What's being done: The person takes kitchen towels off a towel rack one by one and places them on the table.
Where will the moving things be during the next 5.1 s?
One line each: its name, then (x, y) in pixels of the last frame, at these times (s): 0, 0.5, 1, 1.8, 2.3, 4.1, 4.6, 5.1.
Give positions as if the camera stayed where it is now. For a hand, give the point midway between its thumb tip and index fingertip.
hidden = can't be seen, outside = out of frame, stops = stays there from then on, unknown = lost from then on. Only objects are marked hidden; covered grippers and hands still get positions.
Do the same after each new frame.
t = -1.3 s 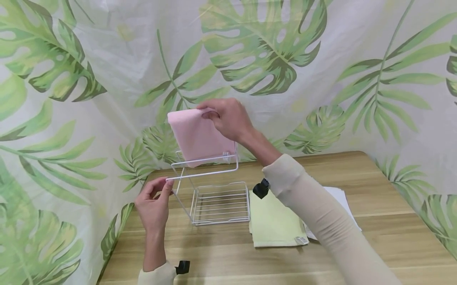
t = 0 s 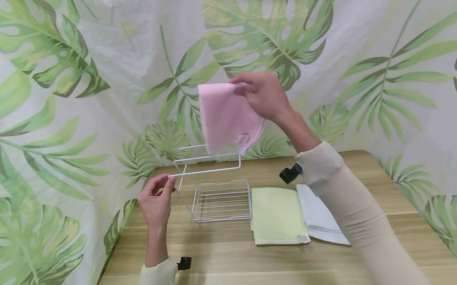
pink towel: (228, 119) (251, 116) (281, 122) (329, 150) (354, 173) (408, 233) (393, 223) (385, 216)
right hand: (224, 89) (249, 88) (276, 94) (322, 124) (346, 149) (396, 206) (378, 193) (366, 185)

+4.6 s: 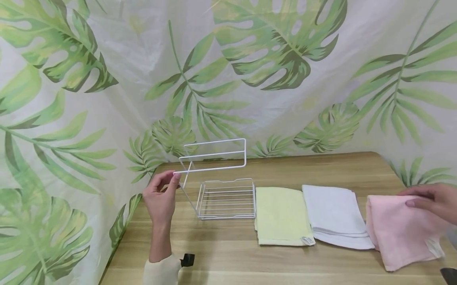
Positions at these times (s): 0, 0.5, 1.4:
pink towel: (405, 230) (396, 222) hidden
right hand: (389, 198) (376, 189) unknown

